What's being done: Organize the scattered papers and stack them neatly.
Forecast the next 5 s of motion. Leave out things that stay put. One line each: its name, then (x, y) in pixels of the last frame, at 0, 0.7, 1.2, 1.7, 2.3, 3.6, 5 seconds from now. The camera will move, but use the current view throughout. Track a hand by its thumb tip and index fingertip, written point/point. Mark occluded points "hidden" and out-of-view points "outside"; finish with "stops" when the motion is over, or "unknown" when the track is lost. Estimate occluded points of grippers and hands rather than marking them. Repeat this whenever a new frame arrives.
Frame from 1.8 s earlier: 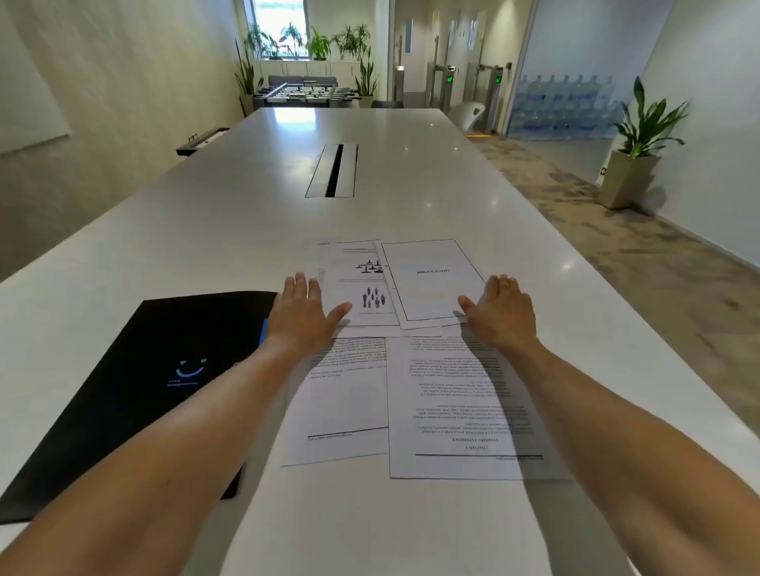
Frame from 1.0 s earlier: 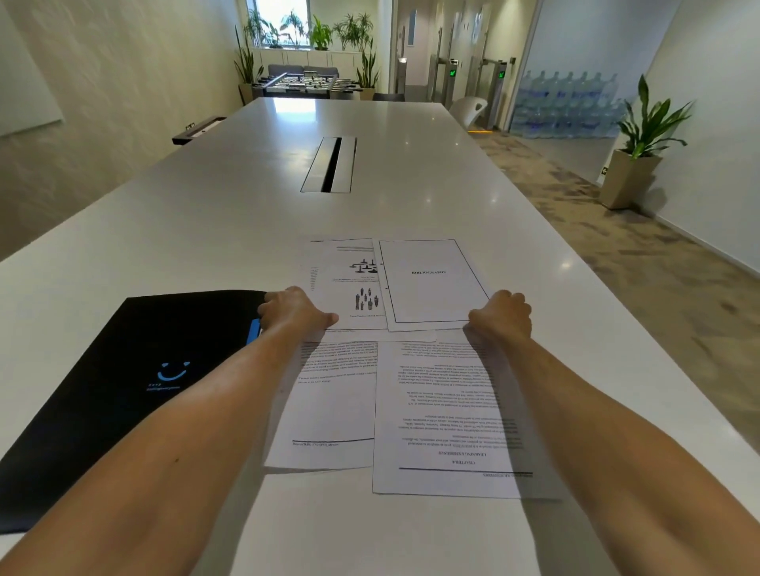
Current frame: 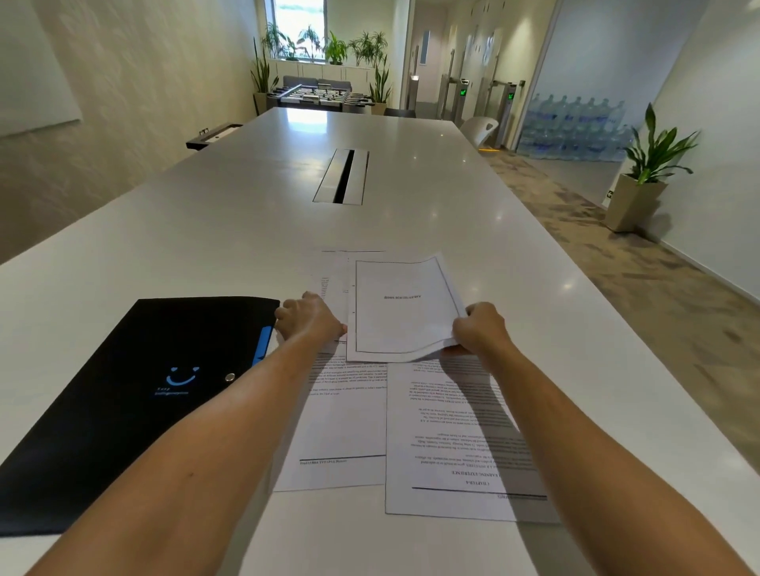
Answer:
bordered bibliography sheet: (404, 305) (390, 303) (395, 280) (412, 296) (422, 283) (433, 356) (444, 326)
sheet with illustrations: (340, 291) (328, 281) (342, 225) hidden hidden hidden hidden
printed text sheet: (341, 406) (341, 406) (341, 406) (341, 406) (341, 406) (339, 390) (318, 251)
left hand: (342, 329)/(304, 309) (357, 317)/(332, 311) (350, 300)/(349, 280) (357, 342)/(367, 306) (367, 272)/(360, 244) (345, 367)/(297, 313) (290, 219)/(289, 199)
right hand: (458, 329)/(456, 326) (439, 351)/(443, 349) (440, 306)/(446, 331) (447, 301)/(450, 284) (461, 289)/(469, 268) (469, 367)/(481, 354) (480, 346)/(485, 330)

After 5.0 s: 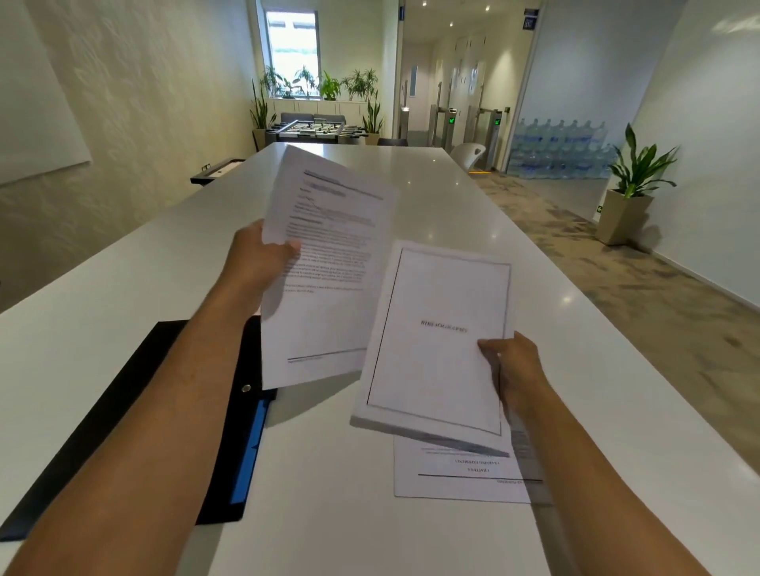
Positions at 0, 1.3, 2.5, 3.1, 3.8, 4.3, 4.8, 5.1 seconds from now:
bordered bibliography sheet: (442, 334) (415, 291) (385, 358) (383, 368) (388, 362) (400, 316) (397, 271) (400, 288)
printed text sheet with chapter heading: (461, 468) (461, 468) (461, 468) (464, 393) (457, 378) (464, 300) (476, 207) hidden
left hand: (300, 241)/(298, 224) (367, 259)/(368, 240) (352, 341)/(331, 327) (350, 355)/(338, 339) (355, 345)/(339, 330) (357, 298)/(357, 288) (356, 271)/(320, 225) (358, 293)/(339, 263)
right hand: (475, 350)/(480, 336) (469, 292)/(474, 274) (464, 382)/(513, 358) (462, 382)/(501, 367) (474, 362)/(481, 359) (478, 294)/(473, 292) (485, 249)/(469, 248) (444, 296)/(463, 271)

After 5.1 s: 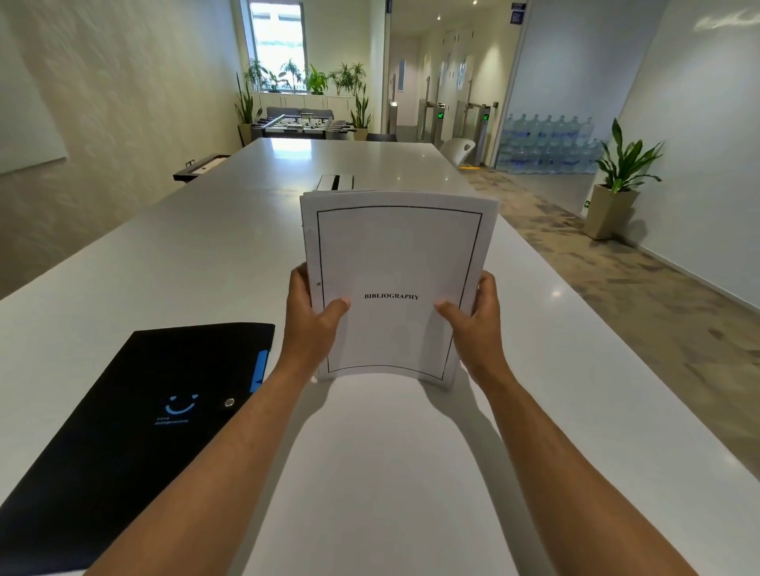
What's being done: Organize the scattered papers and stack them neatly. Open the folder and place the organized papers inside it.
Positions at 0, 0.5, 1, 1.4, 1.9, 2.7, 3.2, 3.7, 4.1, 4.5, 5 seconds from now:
black folder with blue smiley: (142, 425) (142, 425) (142, 425) (142, 425) (142, 425) (145, 431) (172, 424) (194, 412) (197, 407) (197, 404) (238, 376)
bordered bibliography sheet: (392, 295) (394, 293) (393, 289) (391, 282) (401, 298) (420, 360) stops
left hand: (347, 300)/(326, 268) (335, 290)/(336, 267) (329, 289)/(336, 279) (322, 294)/(333, 287) (337, 313)/(344, 306) (231, 370)/(239, 352) (231, 371)/(243, 343) (251, 375)/(257, 341) (256, 360)/(261, 340) (295, 361)/(276, 340) (326, 352)/(310, 317)
right hand: (438, 302)/(457, 275) (450, 300)/(447, 276) (445, 302)/(451, 277) (445, 304)/(448, 287) (453, 332)/(450, 315) (462, 373)/(477, 360) (331, 355)/(332, 341) (259, 389)/(270, 382) (285, 364)/(290, 357) (309, 363)/(314, 355) (341, 330)/(345, 322)

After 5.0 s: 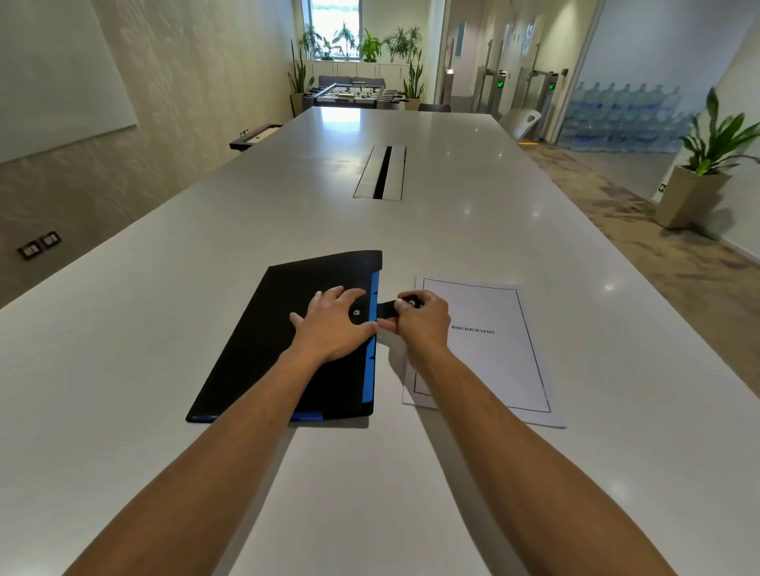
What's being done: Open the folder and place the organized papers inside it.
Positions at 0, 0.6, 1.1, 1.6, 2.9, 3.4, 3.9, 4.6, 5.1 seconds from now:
black folder with blue smiley: (299, 336) (314, 325) (314, 319) (317, 320) (329, 329) stops
left hand: (378, 322)/(363, 287) (353, 276)/(351, 288) (373, 320)/(329, 260) (349, 292)/(360, 271) (365, 312)/(361, 321) (415, 356)/(373, 330) (410, 358)/(374, 334) stops
right hand: (394, 302)/(399, 295) (409, 302)/(410, 296) (410, 292)/(412, 287) (412, 288)/(413, 282) (473, 315)/(492, 299) (508, 337)/(540, 331) (516, 324)/(537, 345) (505, 318)/(531, 328) (523, 338)/(527, 338)

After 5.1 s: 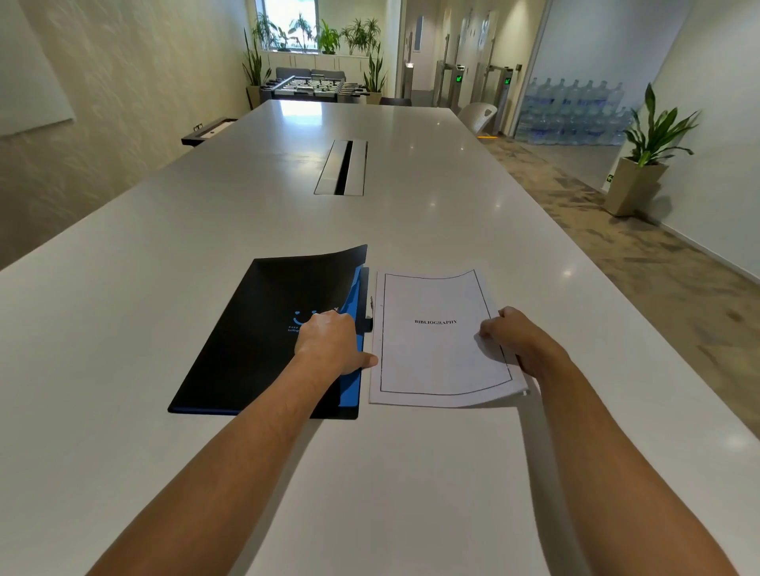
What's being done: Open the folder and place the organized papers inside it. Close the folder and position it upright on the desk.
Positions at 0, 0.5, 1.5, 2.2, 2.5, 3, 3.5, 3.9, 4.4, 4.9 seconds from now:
black folder with blue smiley: (283, 329) (285, 332) (278, 328) (285, 326) (285, 324) (320, 323) (335, 329) stops
bordered bibliography sheet: (438, 330) (441, 317) (369, 302) (379, 299) (380, 296) (376, 277) (389, 284) hidden hidden hidden
left hand: (374, 355)/(336, 339) (353, 344)/(336, 339) (333, 317)/(332, 322) (336, 311)/(335, 320) (333, 306)/(332, 311) (371, 303)/(365, 297) (390, 307)/(388, 307) (402, 327)/(386, 316) (399, 336)/(386, 299) (395, 335)/(391, 309)
right hand: (484, 329)/(488, 328) (499, 321)/(491, 311) (409, 299)/(406, 283) (427, 295)/(424, 290) (428, 293)/(420, 286) (374, 307)/(375, 295) (375, 331)/(380, 316) (420, 322)/(418, 325) (404, 329)/(400, 309) (401, 331)/(398, 311)

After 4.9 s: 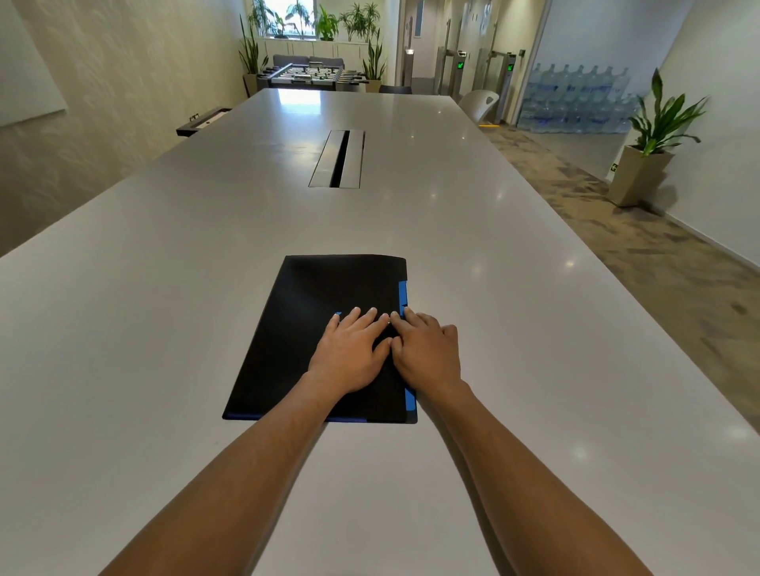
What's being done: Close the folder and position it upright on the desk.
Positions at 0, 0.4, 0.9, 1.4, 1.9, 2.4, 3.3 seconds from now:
black folder with blue smiley: (330, 331) (329, 330) (330, 332) (334, 323) (326, 248) (325, 228) (326, 215)
left hand: (390, 337)/(386, 308) (394, 340)/(387, 310) (317, 322)/(288, 304) (287, 313)/(259, 299) (279, 245)/(267, 227) (287, 227)/(285, 218) (309, 229)/(296, 224)
right hand: (396, 332)/(393, 310) (391, 336)/(391, 312) (400, 333)/(416, 330) (387, 330)/(404, 323) (373, 257)/(388, 253) (362, 232)/(375, 227) (345, 239)/(357, 228)

